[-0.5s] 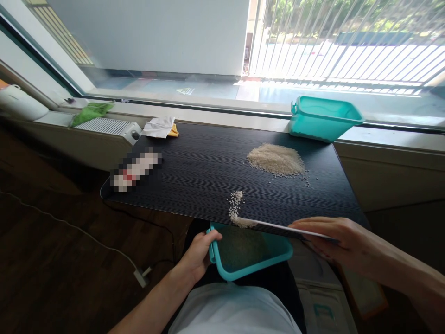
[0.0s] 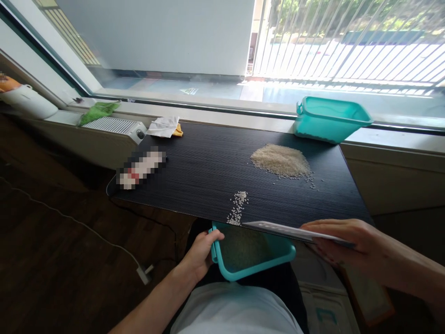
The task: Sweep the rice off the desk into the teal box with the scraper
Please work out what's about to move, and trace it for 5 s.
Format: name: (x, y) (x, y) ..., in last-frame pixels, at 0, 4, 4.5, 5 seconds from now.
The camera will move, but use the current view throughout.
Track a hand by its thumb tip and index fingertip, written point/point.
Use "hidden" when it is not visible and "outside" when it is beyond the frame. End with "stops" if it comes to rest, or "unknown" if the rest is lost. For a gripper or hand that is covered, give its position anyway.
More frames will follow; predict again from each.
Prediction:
teal plastic box: (252, 251) (263, 246) (266, 244) (282, 260)
white slotted scraper: (298, 233) hidden (274, 178) (327, 174)
pile of white rice: (280, 161) hidden (273, 187) (268, 190)
left hand: (226, 235)/(221, 236) (243, 234)/(237, 231) (241, 241)/(237, 232) (245, 239)/(243, 238)

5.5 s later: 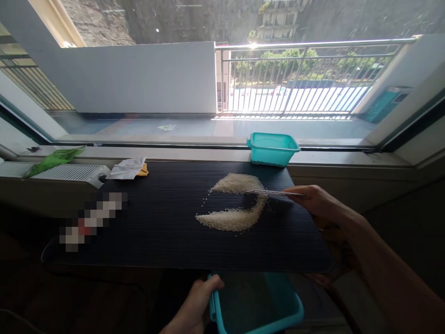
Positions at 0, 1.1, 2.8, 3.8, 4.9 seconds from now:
teal plastic box: (254, 302) (268, 313) (250, 296) (295, 315) (292, 318)
white slotted scraper: (275, 193) (259, 206) (195, 206) (321, 258) (325, 252)
pile of white rice: (231, 219) (240, 227) (230, 237) stops
left hand: (218, 279)/(217, 281) (230, 285)/(226, 286) (212, 284)/(211, 279) (253, 287)/(252, 285) (255, 292)/(249, 293)
right hand: (286, 196)/(279, 196) (272, 205)/(262, 205) (208, 205)/(203, 204) (351, 271)/(326, 258) (353, 265)/(330, 257)

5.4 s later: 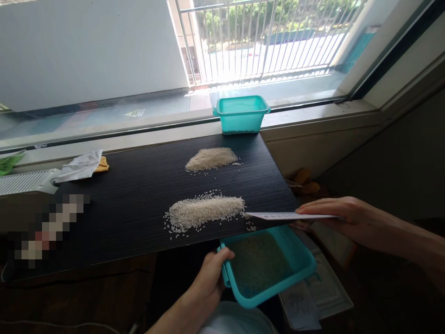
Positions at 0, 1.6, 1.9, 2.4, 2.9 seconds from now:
teal plastic box: (266, 263) (260, 266) (255, 266) stops
white slotted scraper: (291, 216) hidden (292, 226) (281, 215) (286, 235)
left hand: (234, 252)/(230, 254) (223, 256)/(220, 256) (219, 257)/(216, 257) stops

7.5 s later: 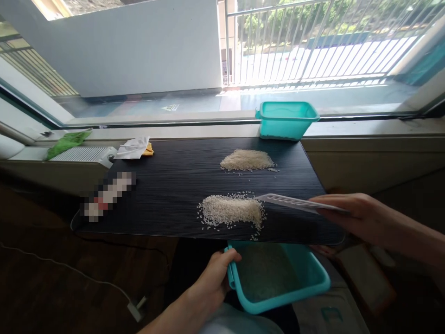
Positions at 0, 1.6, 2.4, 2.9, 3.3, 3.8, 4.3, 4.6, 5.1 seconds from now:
teal plastic box: (275, 275) (271, 276) (269, 275) (269, 274) (268, 275) (262, 273) stops
white slotted scraper: (302, 204) (297, 204) (314, 235) (292, 207) (308, 232) (287, 203) (305, 248) (292, 209) (305, 236)
left hand: (239, 255)/(235, 254) (236, 257)/(233, 257) (233, 255)/(231, 253) (232, 254)/(229, 256) stops
right hand: (316, 211)/(301, 210) (309, 211)/(296, 210) (330, 239)/(319, 243) (309, 212)/(294, 212) (328, 240)/(309, 235) (303, 207)/(289, 206) (331, 254)/(305, 246) (308, 216)/(295, 214) (324, 242)/(307, 237)

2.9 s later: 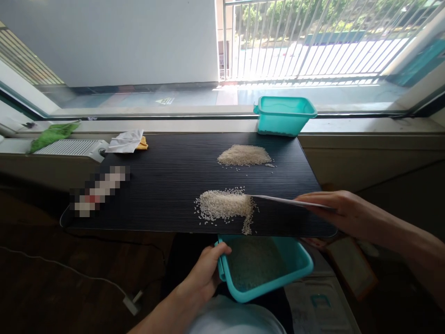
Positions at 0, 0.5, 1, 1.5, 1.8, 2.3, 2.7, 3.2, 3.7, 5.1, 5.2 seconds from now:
teal plastic box: (264, 266) (263, 267) (258, 265) (258, 265) (256, 265) (257, 265) (258, 266) (255, 265) stops
white slotted scraper: (289, 201) (304, 225) (283, 198) (300, 240) (289, 203) (301, 229) (313, 252) (273, 187) (287, 221) (291, 225) (293, 240)
right hand: (305, 206)/(290, 206) (322, 233)/(304, 228) (299, 201)/(286, 201) (326, 246)/(300, 239) (305, 210)/(291, 209) (318, 234)/(303, 230) (335, 260)/(311, 253) (285, 189)/(272, 189) (307, 228)/(286, 221) (304, 231)/(293, 228) (312, 247)/(296, 245)

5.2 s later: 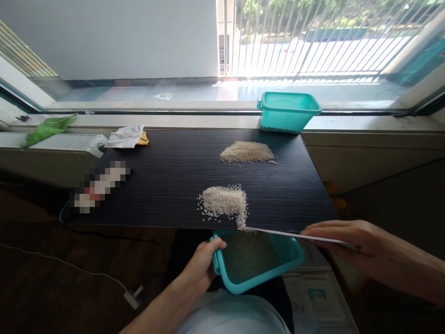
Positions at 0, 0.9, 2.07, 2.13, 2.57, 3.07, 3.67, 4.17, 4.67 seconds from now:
teal plastic box: (256, 260) (253, 259) (253, 259) (253, 259) (244, 256) stops
white slotted scraper: (299, 237) (282, 203) (294, 237) (293, 226) (271, 189) (281, 231) (284, 210) (274, 213) (271, 194)
left hand: (224, 243)/(223, 242) (220, 244)/(219, 243) (221, 244)/(220, 242) (220, 244)/(219, 243) (214, 243)/(211, 243) (216, 241)/(211, 243) (218, 240)/(209, 244) (215, 242)/(209, 243) (213, 243)/(209, 244)
right hand: (319, 243)/(302, 241) (293, 207)/(281, 209) (305, 240)/(295, 240) (303, 231)/(290, 231) (282, 192)/(273, 195) (297, 241)/(282, 240) (294, 219)/(282, 219) (288, 219)/(275, 215) (282, 200)/(272, 200)

